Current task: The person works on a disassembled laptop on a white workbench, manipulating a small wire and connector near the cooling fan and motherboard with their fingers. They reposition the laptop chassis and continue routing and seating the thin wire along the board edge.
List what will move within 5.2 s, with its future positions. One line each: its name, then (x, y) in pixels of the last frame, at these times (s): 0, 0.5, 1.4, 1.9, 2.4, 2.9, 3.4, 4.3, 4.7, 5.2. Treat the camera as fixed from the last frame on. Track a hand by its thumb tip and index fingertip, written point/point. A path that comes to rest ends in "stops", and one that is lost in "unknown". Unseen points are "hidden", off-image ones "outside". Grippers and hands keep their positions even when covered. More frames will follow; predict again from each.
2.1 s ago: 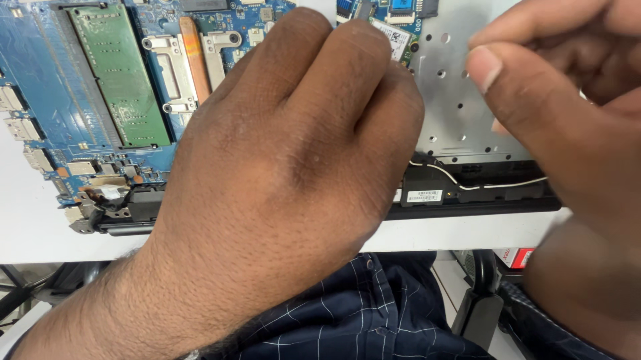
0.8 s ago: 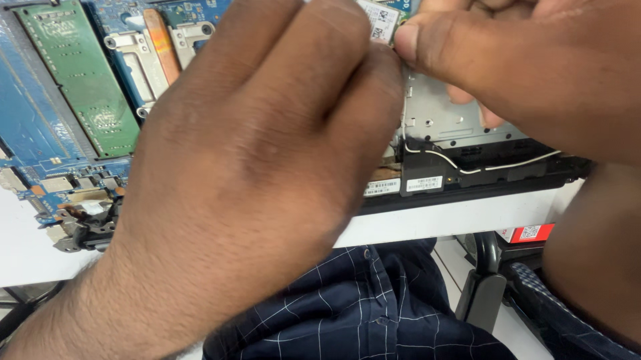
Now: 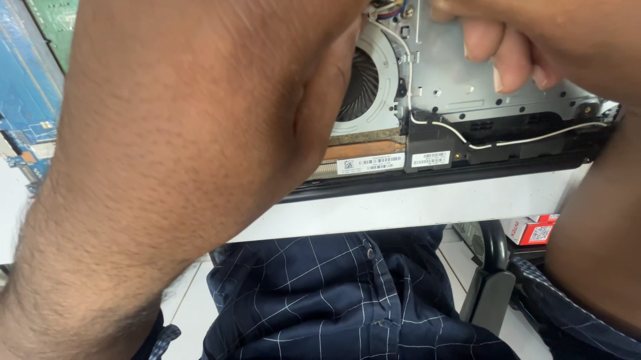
thin white antenna wire: (426, 122) (426, 120) (426, 118) (425, 120) (427, 119) (421, 116) (410, 103) (415, 110) (418, 117) (417, 119)
left hand: (317, 53)/(349, 18) outside unknown
right hand: (451, 1)/(457, 37) (422, 2)/(471, 50) outside/(453, 24) outside/(466, 21) outside/(458, 13) outside/(453, 13) outside/(454, 20) (429, 5)/(457, 24) (432, 7)/(442, 19) (427, 6)/(444, 24)

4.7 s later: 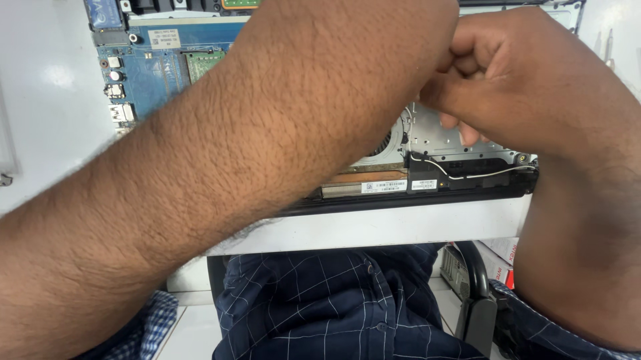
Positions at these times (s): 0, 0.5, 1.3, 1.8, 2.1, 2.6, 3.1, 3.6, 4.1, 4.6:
thin white antenna wire: (415, 159) (413, 159) (411, 156) (411, 154) (408, 153) (410, 151) (413, 153) (432, 156) (428, 154) (421, 150)
left hand: (405, 63)/(391, 56) (405, 62)/(389, 55) (334, 139)/(324, 120) (347, 128)/(347, 102) (357, 116)/(367, 88) (372, 106)/(376, 80) (382, 121)/(390, 76) (408, 111)/(399, 102) (389, 144)/(403, 79) (379, 170)/(396, 78)
right hand: (421, 88)/(428, 96) (418, 88)/(429, 100) (417, 83)/(429, 103) (416, 91)/(429, 105) (419, 111)/(421, 96) (416, 118)/(422, 97) (429, 99)/(433, 87) (430, 103)/(422, 72) (426, 103)/(431, 76) (437, 102)/(444, 79)

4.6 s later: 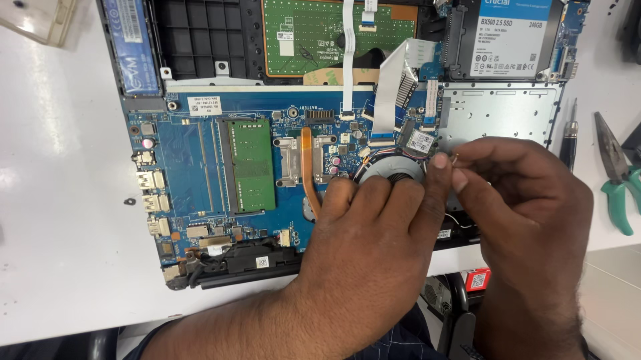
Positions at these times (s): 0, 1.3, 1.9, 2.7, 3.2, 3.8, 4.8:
thin white antenna wire: (450, 217) hidden (436, 193) (435, 201) hidden hidden (438, 165)
left hand: (412, 232)/(435, 160) (448, 188)/(445, 170) (400, 181)/(403, 143) (394, 181)/(395, 155) (430, 320)/(429, 287) outside/(453, 326) (441, 359)/(436, 327)
right hand: (458, 172)/(463, 153) (448, 199)/(492, 165) (449, 163)/(457, 151) (462, 171)/(460, 168) (481, 180)/(468, 165) (487, 174)/(472, 159) (488, 170)/(466, 157)

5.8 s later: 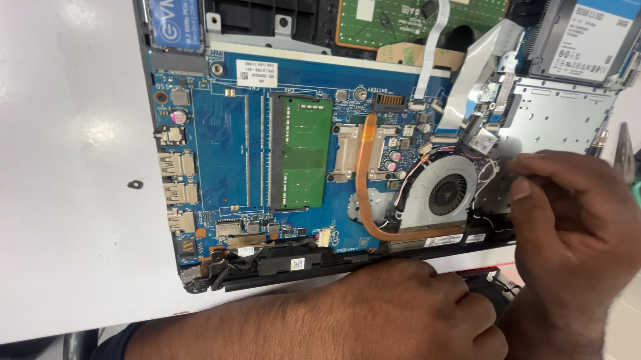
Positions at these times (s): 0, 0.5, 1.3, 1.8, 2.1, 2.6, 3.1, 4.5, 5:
thin white antenna wire: (478, 192) (478, 192) (482, 229) (467, 231) (476, 236) (463, 226) (461, 223) (455, 223) (459, 228)
left hand: outside/(462, 341) outside/(448, 339) (438, 194)/(476, 167) (422, 216)/(433, 181) (421, 218)/(445, 177) (424, 213)/(452, 173) (425, 218)/(446, 177) (420, 209)/(438, 180) (424, 220)/(463, 174)
right hand: (519, 179)/(528, 164) (495, 188)/(508, 158) (471, 184)/(475, 161) (456, 205)/(458, 191) (474, 204)/(475, 185) (465, 186)/(465, 188) (485, 188)/(458, 162) (472, 195)/(442, 174) (475, 191)/(443, 172)

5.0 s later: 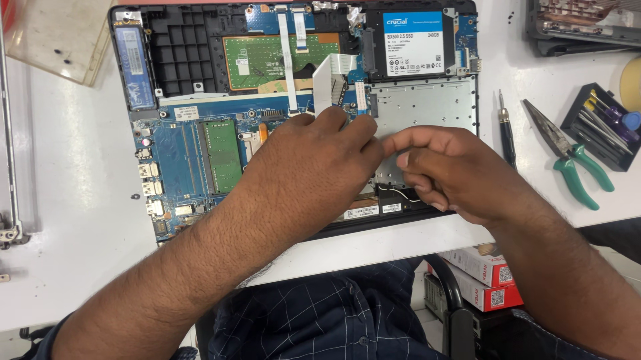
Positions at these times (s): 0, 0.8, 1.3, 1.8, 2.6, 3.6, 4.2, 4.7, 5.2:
left hand: (361, 191)/(373, 141) (360, 184)/(360, 153) (353, 179)/(360, 147) (357, 172)/(365, 140) (358, 179)/(361, 145) (357, 183)/(355, 154) (358, 180)/(357, 155) (359, 185)/(359, 152) (362, 177)/(358, 148)
right hand: (405, 160)/(380, 154) (384, 177)/(387, 153) (391, 164)/(390, 157) (383, 161)/(387, 155) (391, 166)/(389, 164) (402, 147)/(395, 139) (399, 153)/(400, 139) (399, 143)/(405, 129) (406, 151)/(405, 133)

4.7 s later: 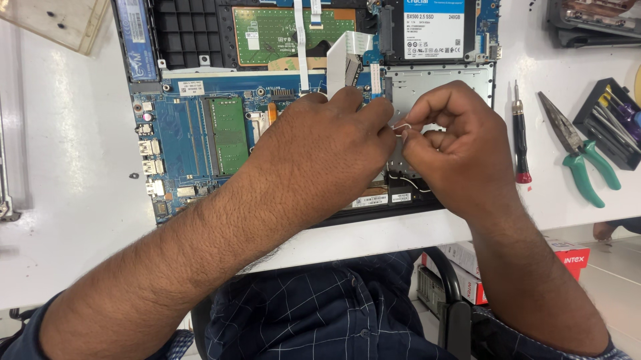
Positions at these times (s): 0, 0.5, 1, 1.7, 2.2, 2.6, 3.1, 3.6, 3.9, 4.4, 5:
left hand: (366, 173)/(367, 139) (369, 164)/(367, 134) (373, 179)/(383, 130) (374, 160)/(367, 140) (378, 167)/(380, 131) (377, 156)/(375, 134) (377, 164)/(368, 142) (376, 163)/(364, 146) (377, 163)/(370, 143) (375, 161)/(378, 133) (366, 152)/(364, 132)
right hand: (409, 131)/(415, 116) (415, 140)/(415, 120) (415, 142)/(415, 123) (400, 158)/(405, 141) (399, 155)/(407, 145) (402, 163)/(401, 153) (423, 175)/(406, 157) (417, 180)/(401, 159) (414, 173)/(405, 154) (412, 152)/(400, 138) (411, 172)/(395, 149)

